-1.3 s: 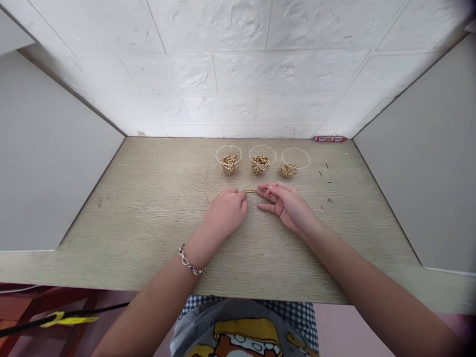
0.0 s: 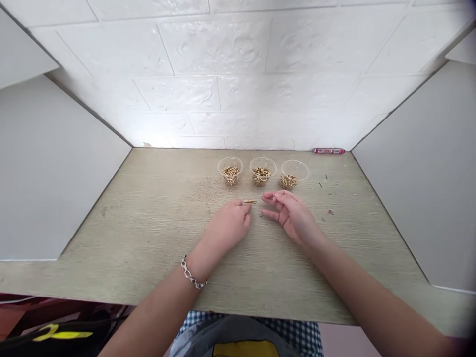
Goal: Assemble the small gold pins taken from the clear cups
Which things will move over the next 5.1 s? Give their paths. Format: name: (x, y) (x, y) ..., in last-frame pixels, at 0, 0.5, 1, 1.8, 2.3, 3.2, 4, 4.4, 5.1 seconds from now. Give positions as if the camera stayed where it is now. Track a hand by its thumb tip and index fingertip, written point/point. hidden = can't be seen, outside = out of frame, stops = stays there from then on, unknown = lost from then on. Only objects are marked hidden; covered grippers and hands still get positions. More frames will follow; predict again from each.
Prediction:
left hand: (245, 212)/(250, 210) (246, 213)/(252, 209) (247, 212)/(252, 209) (247, 214)/(251, 213) (245, 213)/(248, 213) (245, 213)/(248, 213) (245, 213)/(248, 212) (246, 213)/(253, 209) (247, 257)/(248, 252)
right hand: (273, 193)/(277, 202) (274, 193)/(276, 201) (272, 195)/(274, 202) (269, 198)/(270, 201) (268, 198)/(270, 202) (266, 198)/(269, 202) (266, 198)/(268, 202) (270, 196)/(271, 200) (257, 212)/(254, 214)

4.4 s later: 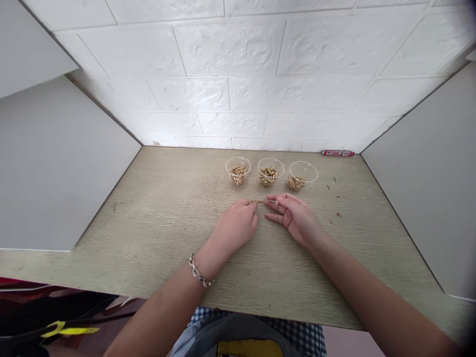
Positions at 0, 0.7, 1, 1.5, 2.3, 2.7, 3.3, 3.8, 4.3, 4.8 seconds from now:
pair of long gold pins: (257, 201) (257, 199) (255, 201) (199, 216) (107, 241) (106, 239) (111, 237) stops
short gold pin: hidden (246, 274) (243, 282) (214, 295) (167, 317) (163, 311) (155, 298) (209, 198) (221, 207) (243, 225)
short gold pin: hidden (234, 221) (234, 221) (234, 221) (234, 221) (234, 221) (234, 221) (234, 221) (244, 217) (254, 213)
left hand: (252, 212)/(259, 209) (253, 256)/(254, 252) (253, 262)/(254, 259) (221, 285)/(219, 283) (176, 293)/(171, 287) (142, 294)/(136, 279) (162, 277)/(159, 267) (207, 175)/(217, 169) (212, 179)/(237, 175) (248, 199)/(269, 207)
right hand: (278, 196)/(279, 201) (264, 212)/(261, 214) (262, 200)/(260, 203) (160, 230)/(161, 234) (111, 242)/(115, 241) (105, 243)/(113, 240) (208, 203)/(205, 209) (236, 221)/(234, 222) (262, 232)/(257, 235) (279, 217)/(280, 225)

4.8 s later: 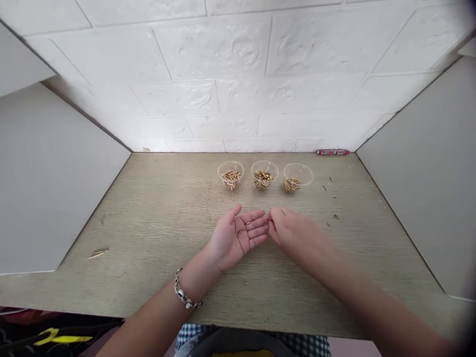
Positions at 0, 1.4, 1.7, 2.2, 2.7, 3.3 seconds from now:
left hand: (242, 206)/(265, 213) (259, 221)/(261, 211) (241, 205)/(265, 205) (230, 199)/(274, 209) (231, 200)/(274, 210) (234, 204)/(272, 209)
right hand: (276, 223)/(276, 232) (265, 223)/(266, 228) (271, 218)/(267, 219) (265, 221)/(261, 223) (266, 222)/(263, 226) (262, 229)/(262, 233)

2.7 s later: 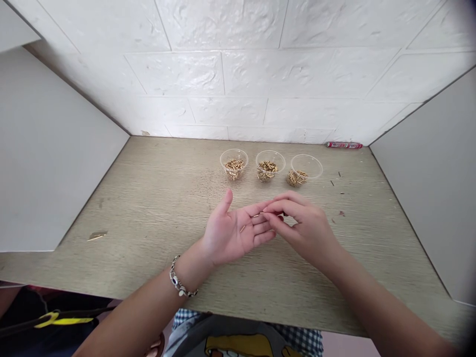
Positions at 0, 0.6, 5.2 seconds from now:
right hand: (269, 215)/(265, 218) (263, 222)/(263, 226) (258, 220)/(256, 223)

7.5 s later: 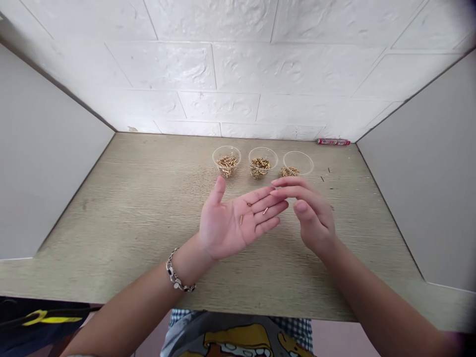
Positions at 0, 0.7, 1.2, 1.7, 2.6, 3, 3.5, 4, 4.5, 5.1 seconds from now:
short gold pin: (241, 219) (245, 224) (248, 220) (263, 212) (262, 212) (259, 209) (260, 210) stops
short gold pin: (266, 210) (265, 209) (265, 209) (261, 210) (255, 208) (254, 205) (255, 207) (258, 211) stops
left hand: (224, 178)/(277, 188) (231, 186)/(276, 195) (227, 183)/(272, 188) (225, 180)/(272, 184) (224, 183)/(263, 184) (222, 182)/(259, 181) (224, 182)/(264, 183) (223, 182)/(269, 185) (221, 185)/(265, 184) (221, 187)/(266, 185)
right hand: (294, 200)/(272, 198) (244, 232)/(248, 227) (260, 221)/(250, 221) (271, 207)/(264, 210) (256, 212)/(263, 211) (258, 211)/(262, 210) (261, 210)/(262, 210) (259, 215)/(265, 211) stops

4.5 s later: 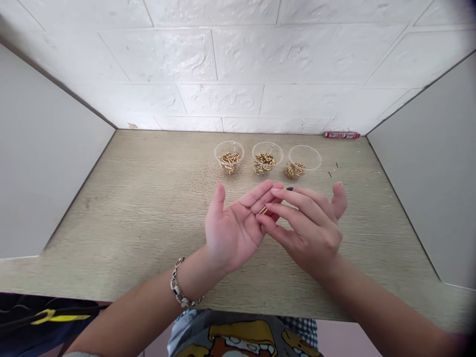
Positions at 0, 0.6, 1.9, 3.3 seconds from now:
left hand: (223, 182)/(270, 180) (223, 184)/(271, 181) (220, 179)/(274, 180) (233, 183)/(286, 189)
right hand: (261, 215)/(268, 209) (262, 214)/(267, 207) (265, 218)/(270, 208) (266, 219)/(265, 227)

